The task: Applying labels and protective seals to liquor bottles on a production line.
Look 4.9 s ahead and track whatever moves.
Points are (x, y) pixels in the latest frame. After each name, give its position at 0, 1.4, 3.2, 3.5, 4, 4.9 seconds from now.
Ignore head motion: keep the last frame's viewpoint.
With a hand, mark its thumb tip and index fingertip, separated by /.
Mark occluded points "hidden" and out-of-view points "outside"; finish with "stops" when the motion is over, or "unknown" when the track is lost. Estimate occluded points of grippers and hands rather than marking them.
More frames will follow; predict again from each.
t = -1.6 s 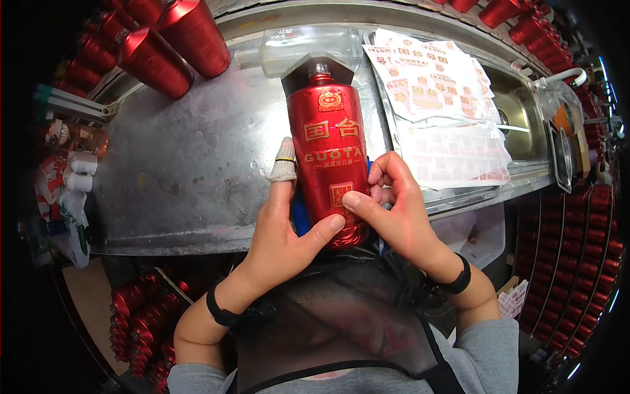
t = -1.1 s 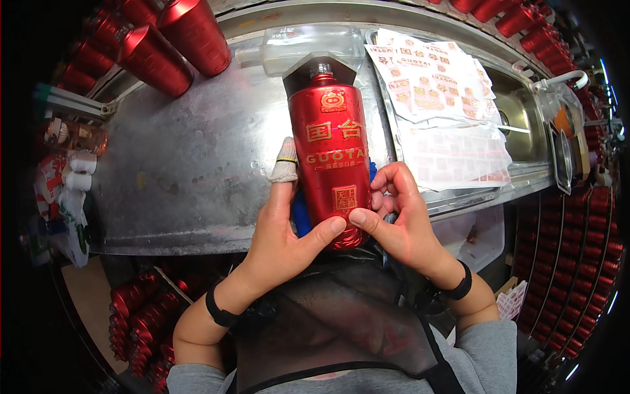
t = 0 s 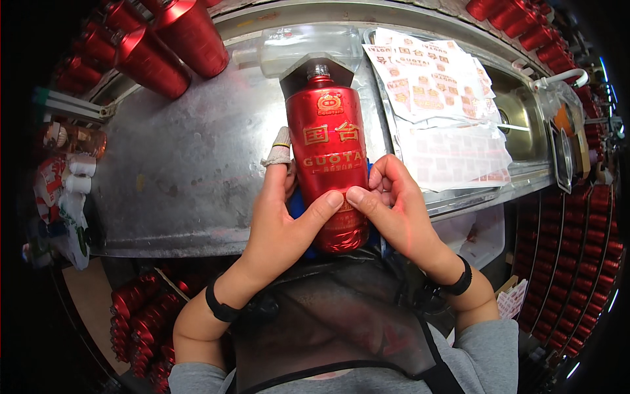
blue scraper card: hidden (382, 206) (392, 224) (354, 255) (341, 254) (394, 220)
left hand: (339, 195)/(297, 130) (335, 223)/(281, 142) (323, 248)/(322, 212) (292, 223)/(296, 190) (314, 216)/(286, 162) (347, 249)/(344, 221)
right hand: (349, 192)/(372, 187) (377, 203)/(391, 168) (384, 224)/(391, 216) (367, 274)/(357, 268) (351, 265)/(351, 261) (390, 212)/(402, 203)

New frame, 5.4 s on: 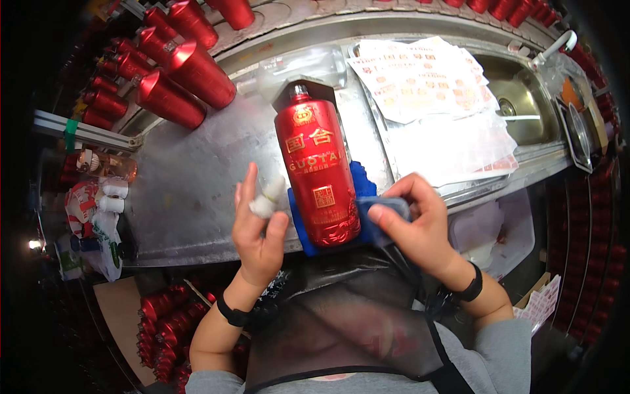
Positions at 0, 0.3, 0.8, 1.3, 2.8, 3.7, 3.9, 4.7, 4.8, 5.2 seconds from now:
red liquor bottle with gold lettering: (317, 165) (321, 165) (333, 182) (124, 176) (124, 183) stops
red liquor bottle: (170, 98) (170, 98) (170, 98) (170, 98) (285, 169) (320, 176) (319, 174) (317, 177) stops
blue scraper card: (382, 215) (393, 208) hidden hidden hidden hidden hidden hidden hidden (567, 181)
translucent cover sheet: (451, 150) (451, 150) (451, 150) (451, 150) (451, 150) (451, 150) (451, 150) (454, 146) (454, 140) (539, 139)
left hand: (286, 214)/(280, 180) (272, 113)/(288, 120) (306, 102)/(321, 116) (99, 167)/(99, 164) (218, 86)/(246, 94) (326, 153)/(278, 112) (332, 171)/(277, 123) (330, 172)/(288, 131) stops
right hand: (375, 209)/(387, 203) (391, 195)/(392, 186) (361, 253)/(365, 214) (346, 199)/(345, 159) (331, 235)/(312, 159) (402, 216)/(392, 173) (422, 179)/(422, 164) (427, 180)/(428, 170) (434, 168)/(435, 161) (585, 158)/(584, 156)

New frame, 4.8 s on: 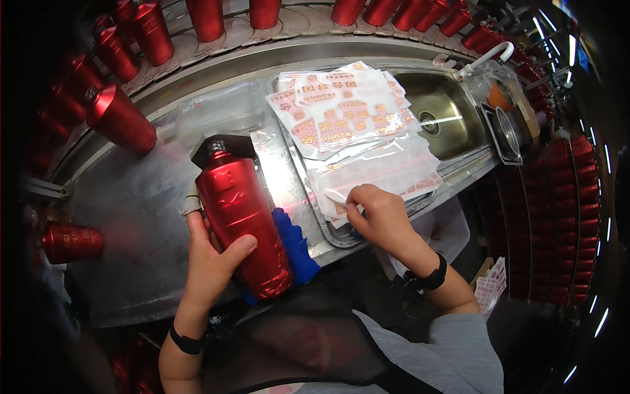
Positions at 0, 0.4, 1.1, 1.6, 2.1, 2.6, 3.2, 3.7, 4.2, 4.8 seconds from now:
red liquor bottle: (243, 223) (244, 220) (231, 215) (238, 221) (245, 223) (246, 222) (250, 220) (252, 220) (246, 221) (247, 221)
blue scraper card: hidden (495, 202) (460, 263) (409, 150) (408, 143) (433, 138) (457, 148) (410, 174) (289, 236) hidden
translucent cover sheet: (376, 172) (467, 160) hidden hidden hidden hidden hidden hidden hidden hidden
clear decal with gold lettering: hidden hidden hidden (391, 123) (384, 117) (412, 115) (441, 134) (240, 201) (242, 203) (244, 205)
left hand: (252, 237)/(212, 189) (251, 234)/(211, 186) (238, 227)/(215, 197) (246, 236)/(216, 200) (254, 240)/(221, 195) (254, 238)/(228, 202) (263, 235)/(226, 191) (230, 235)/(210, 190) (232, 222)/(209, 183) unknown
right hand: (354, 206)/(355, 199) (517, 181)/(516, 178) (469, 253)/(476, 256) (406, 124)/(410, 121) (399, 121)/(410, 116) (424, 115)/(429, 118) (448, 121)/(450, 125) (255, 208)/(244, 181) (258, 209)/(258, 170) (256, 212)/(267, 176)

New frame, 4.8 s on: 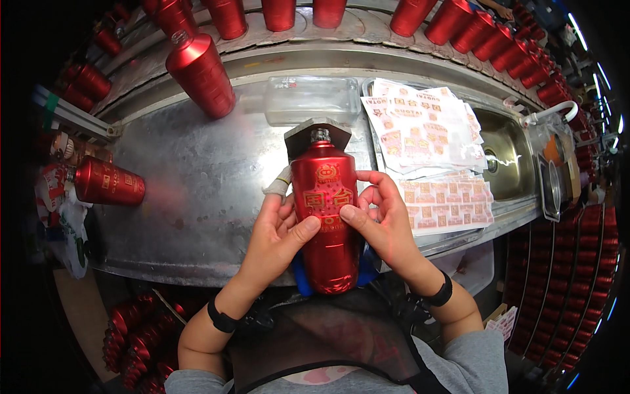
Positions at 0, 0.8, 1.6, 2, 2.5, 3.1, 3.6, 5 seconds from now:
right hand: (342, 209)/(356, 176) (343, 199)/(357, 176) (333, 180)/(350, 163) (339, 173)/(351, 158) (333, 187)/(349, 161) (334, 175)/(347, 157) (344, 220)/(352, 186) (335, 195)/(349, 182)

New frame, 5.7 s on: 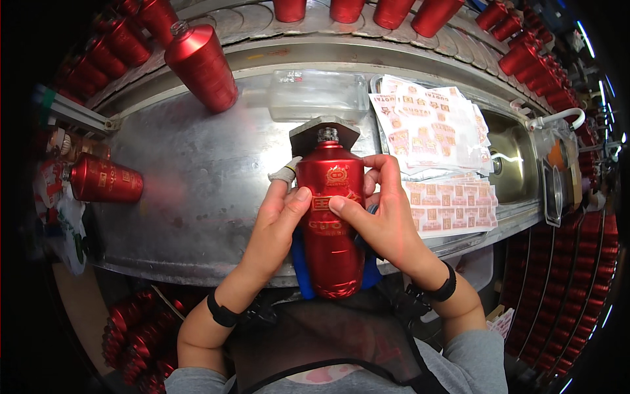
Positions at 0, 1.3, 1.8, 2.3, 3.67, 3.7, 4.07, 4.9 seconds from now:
left hand: (311, 191)/(305, 162) (329, 164)/(317, 140) (326, 224)/(295, 174) (337, 228)/(300, 174) (329, 230)/(297, 177) (326, 229)/(296, 179) (319, 221)/(298, 175) (321, 222)/(306, 177)
right hand: (331, 202)/(365, 166) (337, 175)/(354, 158) (348, 226)/(357, 192) (350, 210)/(355, 187) (349, 229)/(356, 193) (349, 230)/(356, 194) (354, 220)/(353, 197) (355, 220)/(354, 194)

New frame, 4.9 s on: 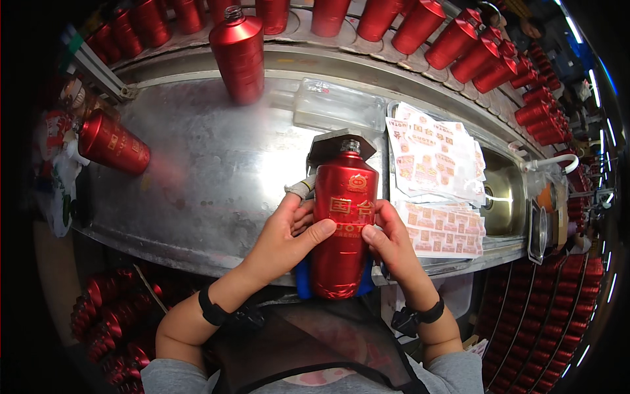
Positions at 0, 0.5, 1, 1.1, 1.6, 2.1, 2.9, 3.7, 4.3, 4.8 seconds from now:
red liquor bottle: (343, 223) (341, 222) (341, 222) (342, 221) (336, 219) (333, 216) (319, 207) stops
blue scraper card: hidden hidden (396, 227) (380, 231) (392, 163) (350, 257) (292, 227) (358, 210) (369, 203) (372, 216)
clear decal with gold lettering: (351, 206) (349, 207) (350, 209) (351, 209) (344, 204) (345, 199) (331, 194) (320, 195) (318, 193) (323, 191)
left hand: (333, 224)/(320, 182) (339, 223)/(322, 180) (346, 230)/(321, 180) (345, 237)/(321, 185) (338, 232)/(318, 193) (322, 220)/(312, 185) (281, 199)/(298, 181) (306, 205)/(296, 170) (305, 204)/(299, 168) (325, 234)/(330, 209)
right hand: (360, 228)/(361, 206) (364, 222)/(360, 209) (386, 232)/(409, 204) (372, 237)/(383, 216) (381, 160)/(393, 146) (365, 271)/(353, 258) (298, 261)/(281, 240) (352, 198)/(369, 193) (367, 191)/(381, 186) (374, 205)/(387, 202)

